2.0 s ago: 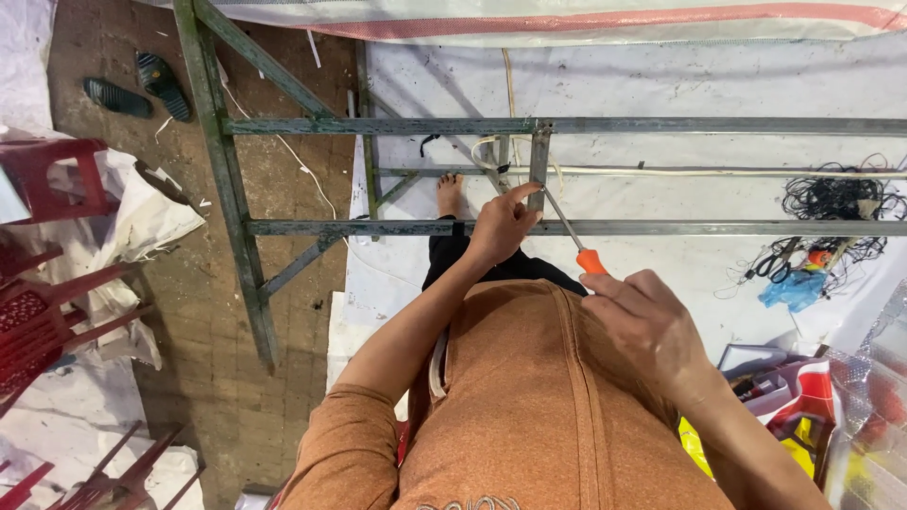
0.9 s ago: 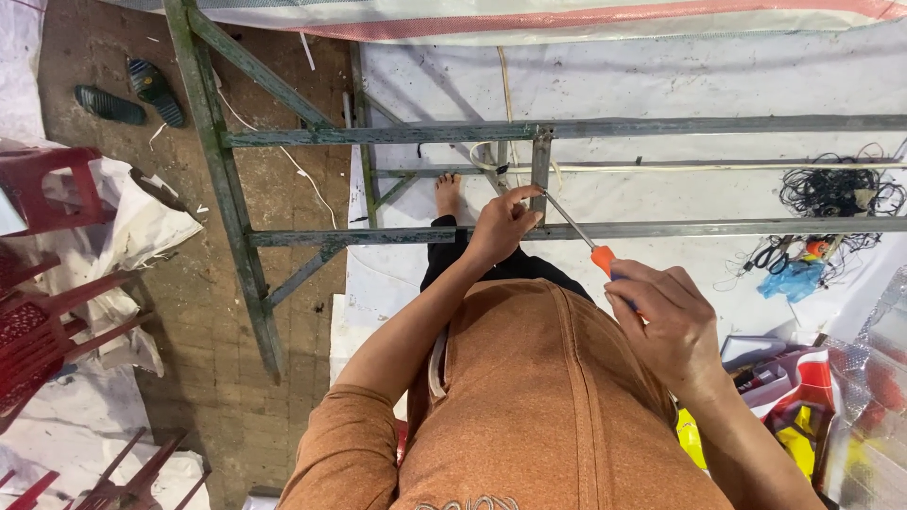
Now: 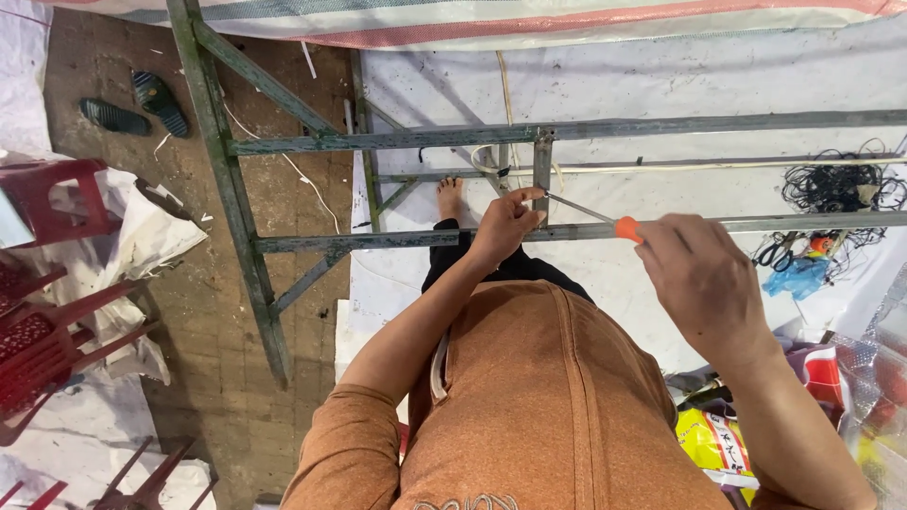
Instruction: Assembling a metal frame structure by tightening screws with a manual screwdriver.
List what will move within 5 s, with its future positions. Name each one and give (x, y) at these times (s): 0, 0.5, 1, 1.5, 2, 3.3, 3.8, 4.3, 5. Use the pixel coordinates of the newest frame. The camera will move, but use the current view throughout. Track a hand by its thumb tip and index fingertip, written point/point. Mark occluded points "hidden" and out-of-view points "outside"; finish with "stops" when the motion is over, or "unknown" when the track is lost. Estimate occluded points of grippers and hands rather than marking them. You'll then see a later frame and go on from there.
screwdriver with orange and blue handle: (619, 224) (617, 222) (623, 222) (621, 217) (627, 215) (628, 221) (613, 218) (604, 214) (603, 212)
left hand: (541, 212)/(544, 196) (543, 213)/(545, 196) (543, 214)/(543, 195) (540, 214)/(540, 196) (541, 216)/(540, 195) (547, 221)/(546, 197) (532, 194)/(534, 177) (541, 188)/(521, 199) (542, 194)/(543, 206)
right hand: (643, 247)/(647, 234) (635, 244)/(645, 245) (639, 243)/(664, 234) (629, 232)/(669, 240) (645, 240)/(646, 210) (645, 240)/(643, 225) (639, 243)/(627, 217) (633, 247)/(626, 223) (626, 248)/(640, 213)

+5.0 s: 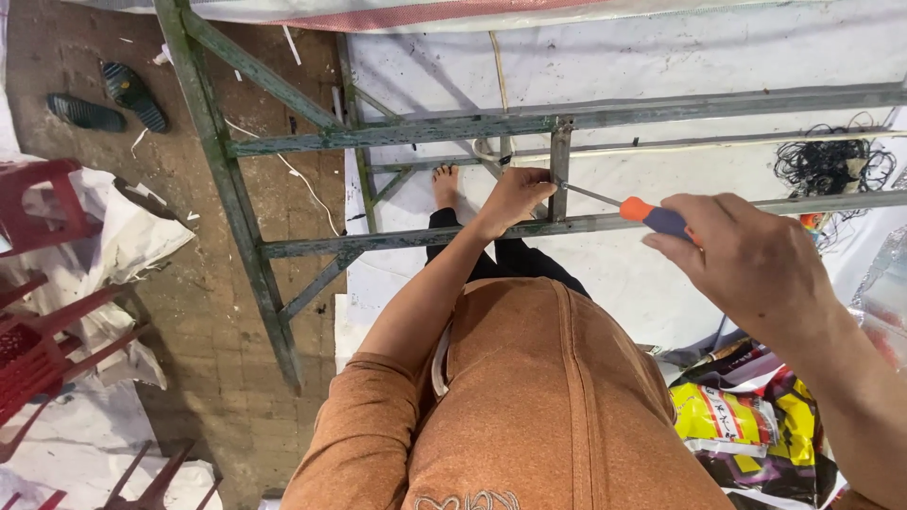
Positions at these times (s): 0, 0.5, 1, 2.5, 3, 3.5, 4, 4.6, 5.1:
screwdriver with orange and blue handle: (629, 207) (632, 201) (630, 203) (644, 205) (651, 213) (646, 209) (641, 205) (692, 240) (676, 261)
gray-green metal truss frame: (560, 152) (560, 150) (557, 147) (550, 150) (550, 151) (549, 152) (548, 149) (546, 152) (541, 153)
left hand: (555, 186)/(556, 197) (557, 184)/(560, 186) (553, 183)/(570, 180) (541, 176)/(562, 187) (541, 178)/(561, 183) (538, 180)/(563, 184) (537, 185)/(561, 184) (526, 176)/(555, 185) (523, 172)/(524, 167)
right hand: (654, 243)/(669, 207) (639, 241)/(655, 197) (643, 220)/(650, 203) (666, 234)/(662, 200) (655, 230)/(671, 200) (650, 223)/(655, 211) (633, 227)/(685, 219) (715, 263)/(738, 251) (701, 280)/(708, 271)

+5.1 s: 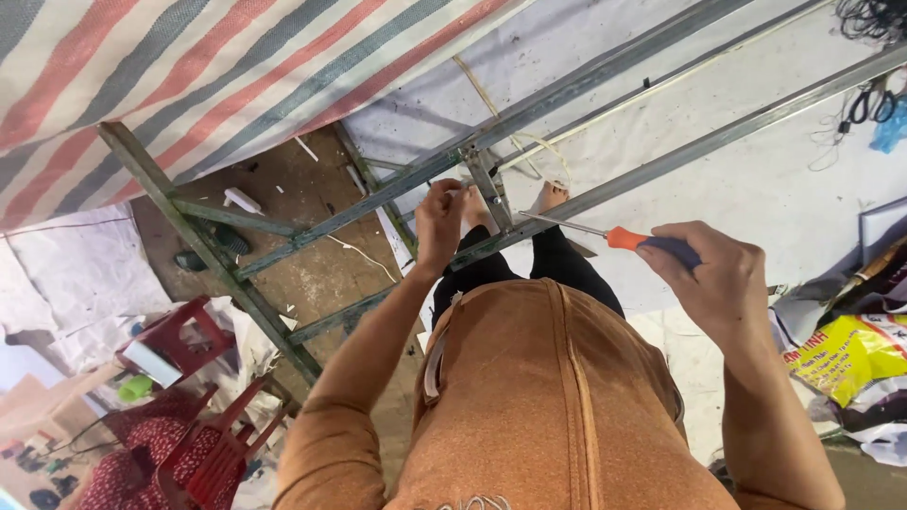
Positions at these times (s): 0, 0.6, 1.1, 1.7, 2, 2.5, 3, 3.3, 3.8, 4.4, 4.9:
screwdriver with orange and blue handle: (614, 237) (611, 237) (601, 234) (573, 260) (565, 261) (557, 269) (524, 280) (510, 284) (498, 272) (498, 286) (487, 274)
left hand: (469, 197)/(470, 191) (494, 196)/(475, 217) (476, 189)/(490, 206) (490, 189)/(484, 212) (485, 184)/(482, 216) (479, 196)/(480, 215) (507, 219)/(487, 239) (503, 221)/(480, 237) (499, 219)/(478, 238) (497, 223)/(476, 245) (491, 220)/(479, 240)
right hand: (644, 249)/(653, 235) (645, 248)/(649, 235) (630, 242)/(637, 233) (600, 277)/(595, 265) (591, 275)/(581, 266) (574, 289)/(569, 276) (532, 302)/(525, 302) (499, 305)/(500, 309) (488, 285)/(484, 291) (488, 289)/(486, 299) (476, 282)/(470, 292)

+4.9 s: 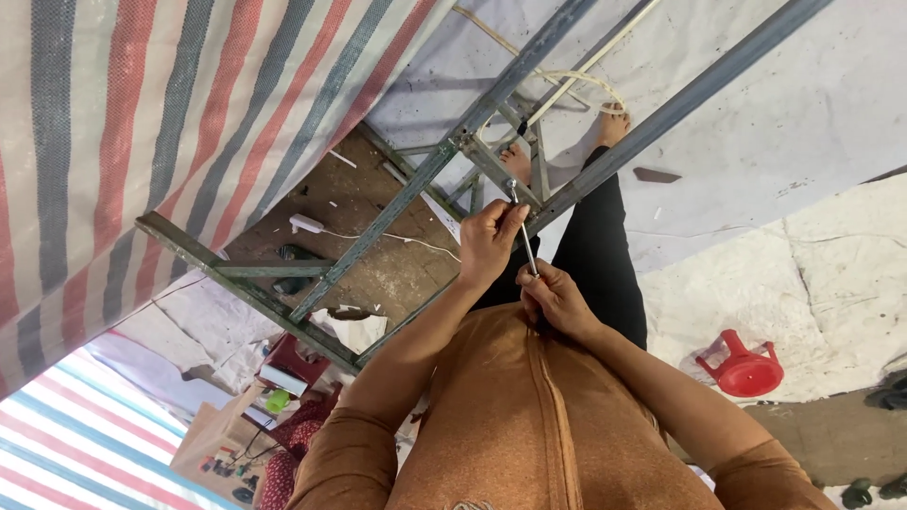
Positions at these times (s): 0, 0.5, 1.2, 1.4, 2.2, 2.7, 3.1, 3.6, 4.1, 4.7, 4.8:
screwdriver with orange and blue handle: (533, 264) (583, 247) (594, 236) (595, 228) (583, 212) (596, 184) (621, 184) (583, 188) (605, 177) (562, 180) (588, 176)
gray-green metal truss frame: (488, 164) (489, 160) (499, 161) (509, 153) (518, 152) (509, 152) (518, 143) (516, 149) (508, 152) stops
small metal screw: (512, 184) (518, 183) (527, 181) (537, 175) (545, 174) (539, 177) (549, 171) (547, 177) (538, 178) stops
left hand: (521, 205)/(514, 229) (515, 180)/(503, 212) (515, 192)/(515, 195) (529, 196)/(529, 179) (534, 192)/(534, 179) (534, 193)/(534, 192) (540, 187)/(543, 180) (528, 188)/(541, 184) (521, 189)/(532, 194) (521, 184)/(532, 188) (521, 183)/(534, 183)
right hand: (523, 276)/(519, 288) (579, 258)/(573, 266) (610, 265)/(599, 232) (613, 255)/(607, 222) (622, 236)/(604, 206) (610, 205)/(610, 178) (609, 205)/(599, 167) (644, 179)/(611, 190) (652, 188)/(640, 140) (610, 202)/(580, 144) (623, 182)/(619, 133)

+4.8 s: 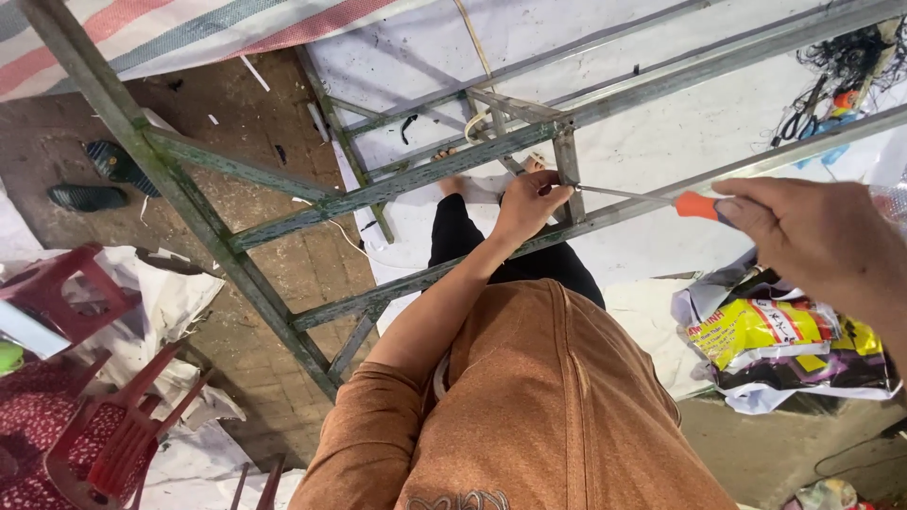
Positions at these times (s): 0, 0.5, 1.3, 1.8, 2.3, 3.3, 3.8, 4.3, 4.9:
screwdriver with orange and blue handle: (682, 203) (679, 213) (683, 221) (655, 214) (717, 225) (737, 225) (730, 212) stops
gray-green metal truss frame: (565, 156) (563, 156) (566, 156) (577, 155) (584, 151) (608, 148) (605, 146) stops
small metal screw: (575, 187) (573, 185) (576, 186) (585, 187) (590, 182) (613, 182) (611, 181) stops
left hand: (568, 187)/(572, 191) (566, 187)/(569, 191) (568, 188)/(571, 195) (575, 192)/(575, 199) (584, 200)/(584, 186) (608, 197)/(602, 183) (604, 196)/(597, 188) stops
right hand: (726, 217)/(722, 180) (703, 240)/(692, 196) (698, 251)/(675, 206) (760, 253)/(669, 207) (734, 265)/(700, 208) (748, 256)/(734, 215) (796, 230)/(732, 190) (739, 249)/(735, 199) (751, 253)/(736, 228)

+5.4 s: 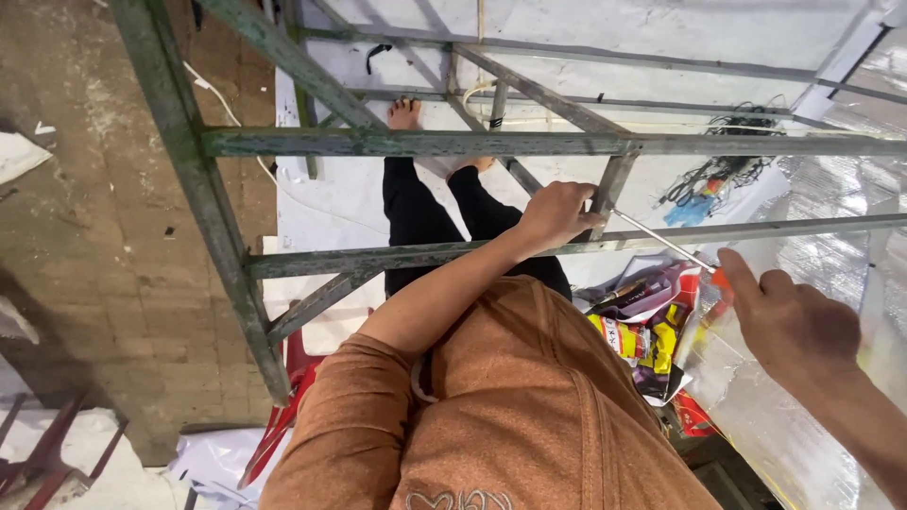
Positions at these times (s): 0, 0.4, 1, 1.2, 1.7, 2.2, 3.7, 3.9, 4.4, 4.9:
screwdriver with orange and blue handle: (711, 271) (704, 276) (701, 279) (696, 265) (714, 266) (708, 269) hidden (715, 332) (688, 370) (678, 365)
gray-green metal truss frame: (616, 174) (614, 175) (612, 175) (612, 177) (614, 171) (614, 169) (586, 166) (580, 165) (580, 167) (549, 147)
left hand: (603, 221)/(592, 208) (602, 223)/(586, 212) (599, 222)/(593, 208) (597, 224)/(589, 209) (598, 222)/(589, 205) (594, 201)/(609, 198) (579, 208)/(572, 216) (575, 202)/(576, 205) (563, 197)/(570, 189) (544, 162)/(539, 156)
right hand: (735, 300)/(725, 253) (713, 306)/(701, 256) (713, 314)/(699, 264) (748, 293)/(705, 252) (749, 301)/(715, 248) (724, 301)/(717, 257) unknown

